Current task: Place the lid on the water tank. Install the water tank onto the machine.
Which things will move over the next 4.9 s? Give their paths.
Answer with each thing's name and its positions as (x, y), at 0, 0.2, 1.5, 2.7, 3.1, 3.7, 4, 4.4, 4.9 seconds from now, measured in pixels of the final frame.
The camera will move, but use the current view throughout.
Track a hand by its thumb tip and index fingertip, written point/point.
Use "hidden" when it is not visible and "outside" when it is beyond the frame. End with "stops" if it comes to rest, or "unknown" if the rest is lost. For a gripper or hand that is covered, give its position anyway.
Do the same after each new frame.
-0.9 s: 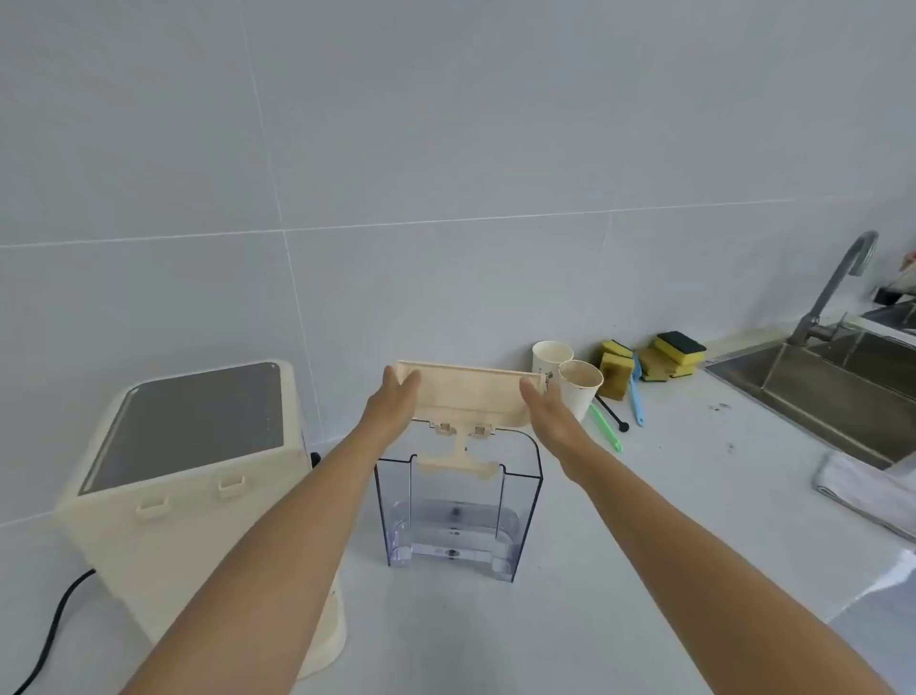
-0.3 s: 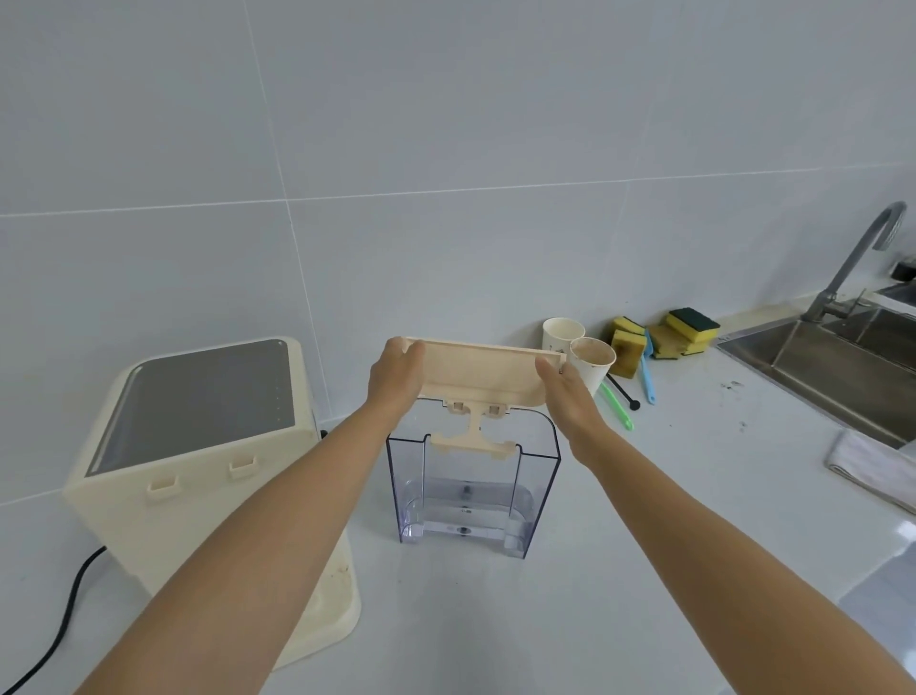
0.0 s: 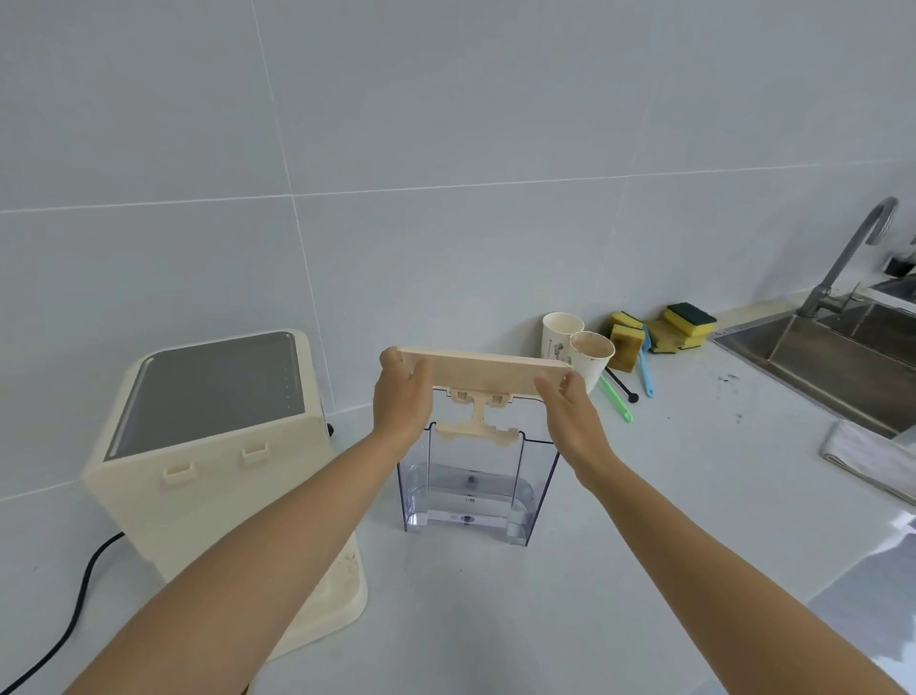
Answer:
cream plastic tank lid: (481, 373) (480, 388) (478, 412) (479, 444) (481, 442) (487, 452) (481, 454) (481, 457) (498, 460)
clear plastic water tank: (474, 479) (474, 479) (474, 479) (469, 540) (469, 543) (480, 546) (482, 527) (486, 531) (495, 539)
left hand: (421, 359)/(405, 350) (426, 398)/(394, 371) (437, 410)/(402, 442) (464, 389)/(477, 416) (488, 429)/(440, 391) (517, 508)/(475, 504) (489, 496)/(463, 438) (448, 496)/(418, 426) (456, 509)/(400, 437)
right hand: (541, 370)/(545, 362) (541, 405)/(553, 389) (531, 403)/(523, 409) (484, 472)/(512, 508) (504, 394)/(518, 376) (458, 399)/(459, 387) (477, 404)/(485, 396) (513, 437)/(523, 416) (536, 479)/(574, 412)

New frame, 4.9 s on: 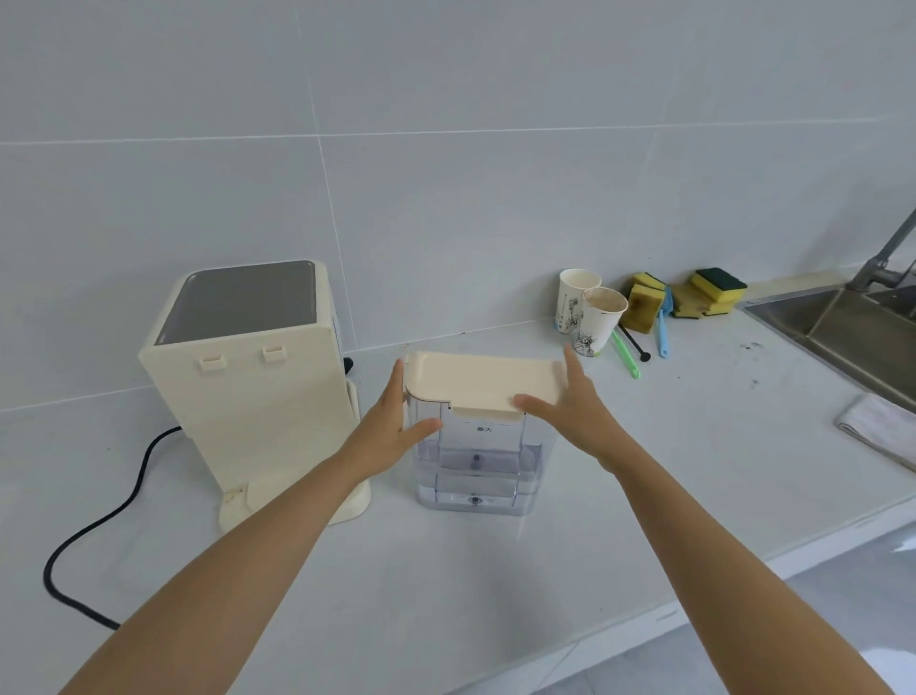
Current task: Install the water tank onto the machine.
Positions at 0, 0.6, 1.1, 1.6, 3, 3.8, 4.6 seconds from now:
cream plastic tank lid: (484, 380) (488, 382) (379, 360) (396, 343) (249, 335) (261, 360) (256, 360)
clear plastic water tank: (481, 454) (481, 456) (385, 438) (402, 434) (274, 427) (282, 447) (278, 450)
left hand: (443, 418)/(400, 355) (459, 453)/(424, 399) (354, 438)/(311, 390) (359, 434)/(325, 392) (217, 441)/(199, 400) (228, 461)/(207, 416) (231, 456)/(208, 421)
right hand: (514, 394)/(561, 344) (512, 467)/(539, 404) (403, 440)/(425, 371) (429, 439)/(453, 365) (288, 431)/(308, 368) (294, 448)/(322, 381) (299, 450)/(335, 390)

